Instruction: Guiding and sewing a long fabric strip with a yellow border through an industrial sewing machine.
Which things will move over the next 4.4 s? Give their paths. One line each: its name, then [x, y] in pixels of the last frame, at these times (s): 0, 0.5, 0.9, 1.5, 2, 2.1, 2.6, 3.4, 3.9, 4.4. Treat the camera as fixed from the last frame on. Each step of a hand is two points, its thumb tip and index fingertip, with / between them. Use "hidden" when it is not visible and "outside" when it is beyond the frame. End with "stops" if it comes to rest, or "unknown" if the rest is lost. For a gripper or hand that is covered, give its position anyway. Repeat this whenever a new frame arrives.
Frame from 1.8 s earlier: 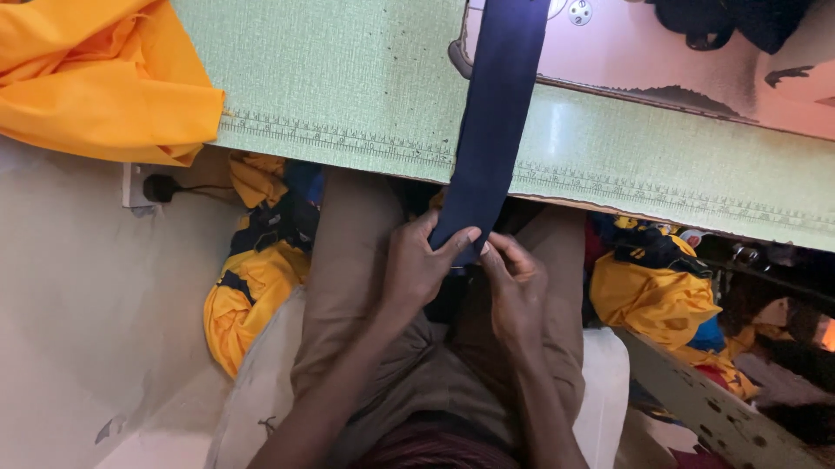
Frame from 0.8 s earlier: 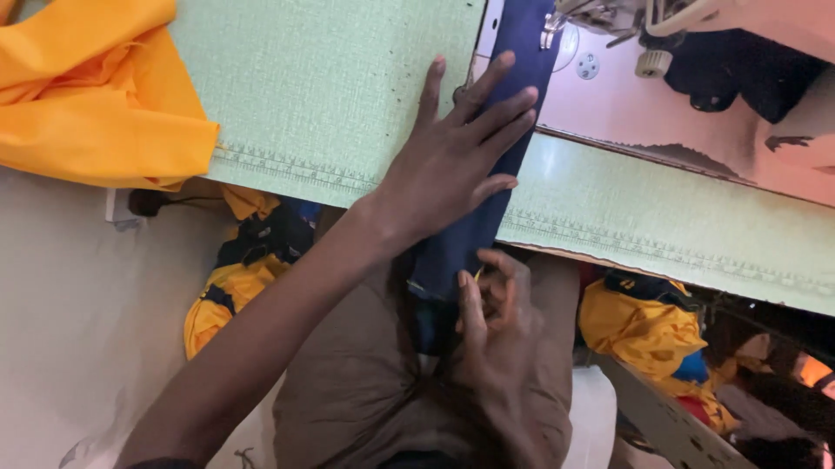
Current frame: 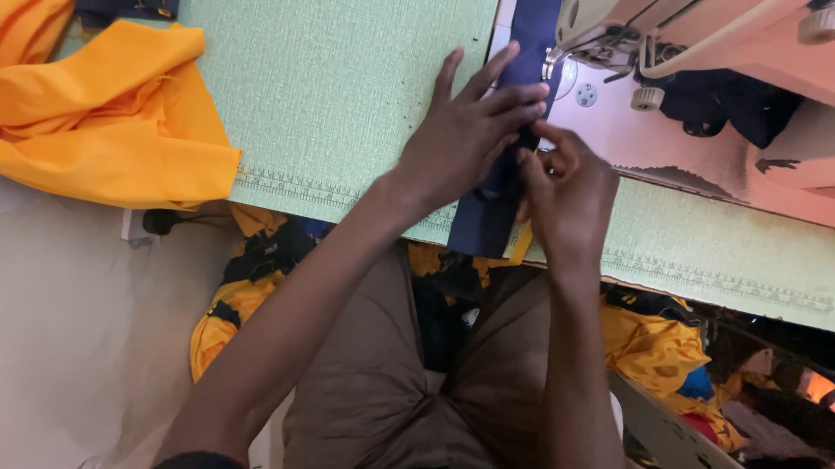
long navy fabric strip: [497, 182] [503, 160] [502, 197] [496, 195] [504, 194] [501, 192] [502, 194] [501, 202] [517, 211] [511, 180]
narrow yellow trim strip: [522, 242] [520, 241] [526, 233] [504, 269] [504, 279] [504, 271] [513, 230] [501, 271] [498, 277] [501, 240]
left hand: [512, 135]/[542, 109] [457, 289]/[471, 284] [462, 299]/[461, 296] [484, 314]/[480, 300] [498, 307]/[492, 304] [497, 304]/[492, 301] [485, 281]/[482, 274] [486, 288]/[471, 291] [511, 227]/[528, 188] [515, 208]/[527, 154]
right hand: [520, 153]/[530, 126] [487, 311]/[494, 300] [485, 291]/[486, 288] [482, 363]/[492, 365] [482, 366]/[487, 381] [491, 350]/[494, 350] [489, 276]/[487, 272] [483, 303]/[482, 292] [485, 304]/[479, 300] [487, 272]/[497, 259]

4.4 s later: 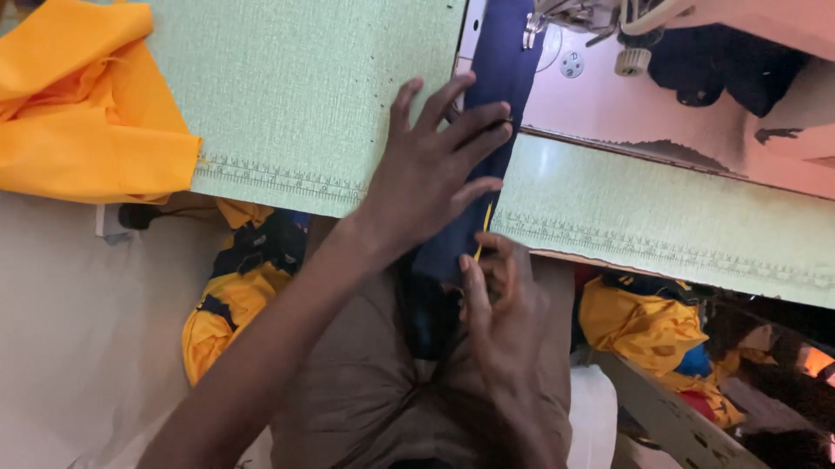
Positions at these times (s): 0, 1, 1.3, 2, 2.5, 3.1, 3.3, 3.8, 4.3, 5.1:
long navy fabric strip: [493, 159] [478, 177] [486, 141] [563, 298] [494, 219] [482, 162] [476, 164] [473, 176] stops
narrow yellow trim strip: [485, 224] [507, 216] [498, 210] [603, 328] [541, 199] [515, 167] [514, 164] [493, 214] [529, 194] [503, 195]
left hand: [501, 190]/[511, 130] [502, 103]/[524, 79] [463, 257]/[477, 233] [485, 458]/[483, 461] [432, 406]/[425, 393] [435, 256]/[436, 253] [423, 258]/[429, 259] [474, 287]/[467, 287] [470, 296]/[478, 289] [487, 278]/[476, 276]
right hand: [470, 258]/[482, 244] [507, 136]/[511, 116] [472, 329]/[483, 303] [554, 386]/[520, 373] [457, 319]/[483, 318] [475, 260]/[474, 252] [484, 261]/[482, 257] [446, 370]/[445, 358] [516, 304]/[515, 304] [467, 320]/[471, 317]

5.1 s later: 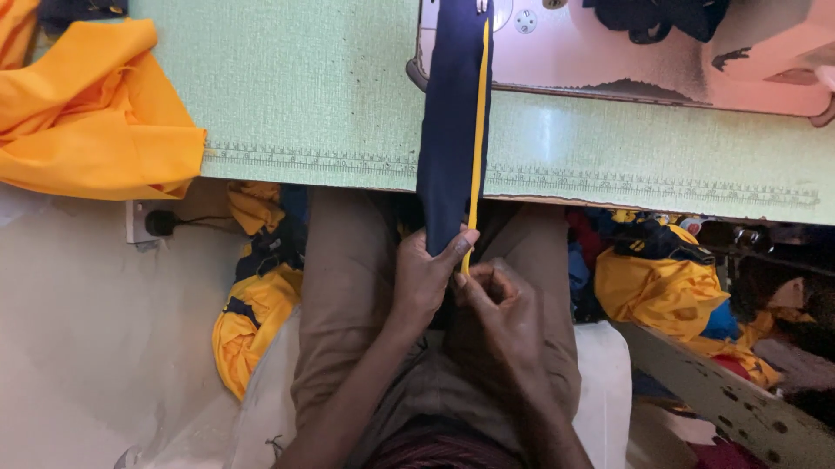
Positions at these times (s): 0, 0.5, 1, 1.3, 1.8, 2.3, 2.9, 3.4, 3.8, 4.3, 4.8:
long navy fabric strip: [451, 130] [446, 139] [462, 135] [465, 142] [463, 149] [466, 123] [454, 107] [454, 64] [445, 128] [442, 106] [457, 153]
narrow yellow trim strip: [479, 150] [479, 126] hidden hidden hidden hidden [454, 225] [464, 154] [479, 179] [480, 145] [492, 161]
left hand: [475, 231]/[466, 233] [458, 216]/[449, 226] [466, 220]/[463, 226] [470, 225]/[468, 221] [462, 228]/[447, 249] [458, 181]/[445, 147] [477, 133]/[483, 59] [446, 142]/[470, 102] [453, 77]/[469, 52] [425, 222]/[442, 211] [424, 240]/[432, 241]
right hand: [460, 271]/[464, 269] [469, 216]/[466, 217] [465, 214]/[470, 197] [470, 221]/[471, 215] [470, 235]/[468, 225] [470, 238]/[467, 232] [450, 226]/[461, 205] [453, 159]/[458, 129] [464, 96]/[472, 64] [467, 227]/[475, 214] [458, 235]/[463, 244]

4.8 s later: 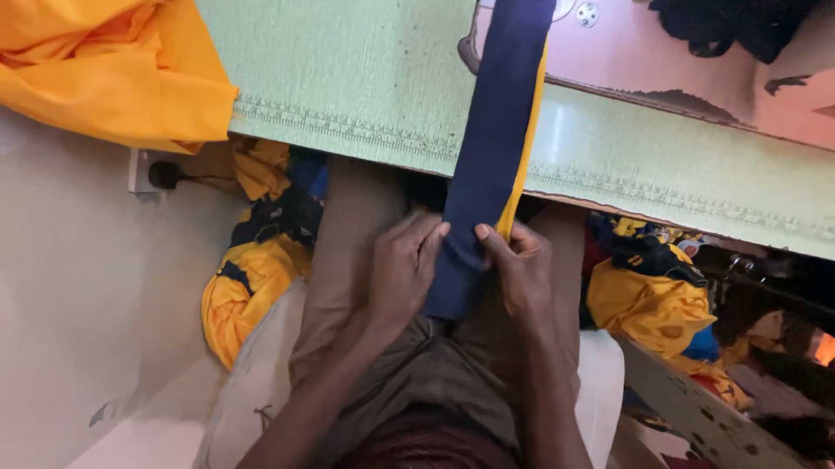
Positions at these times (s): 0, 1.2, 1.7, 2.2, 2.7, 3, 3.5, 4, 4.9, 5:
long navy fabric strip: [494, 143] [479, 127] [481, 131] [499, 132] [495, 135] [492, 140] [495, 132] [501, 127] [509, 44] [509, 32]
narrow yellow trim strip: [526, 156] [511, 152] [511, 138] hidden hidden hidden hidden hidden hidden [487, 176]
left hand: [448, 229]/[453, 230] [486, 239]/[478, 230] [485, 236]/[474, 242] [493, 211]/[483, 222] [480, 214]/[471, 225] [482, 226]/[467, 241] [478, 240]/[456, 250] [514, 143]/[537, 64] [478, 126]/[515, 88] [480, 106]/[513, 72]
right hand: [479, 227]/[482, 237] [481, 266]/[491, 266] [489, 218]/[485, 207] [478, 208]/[489, 196] [476, 231]/[478, 223] [478, 252]/[479, 240] [484, 249]/[477, 242] [467, 255]/[469, 255] [486, 149]/[497, 114] [491, 130]/[499, 99]

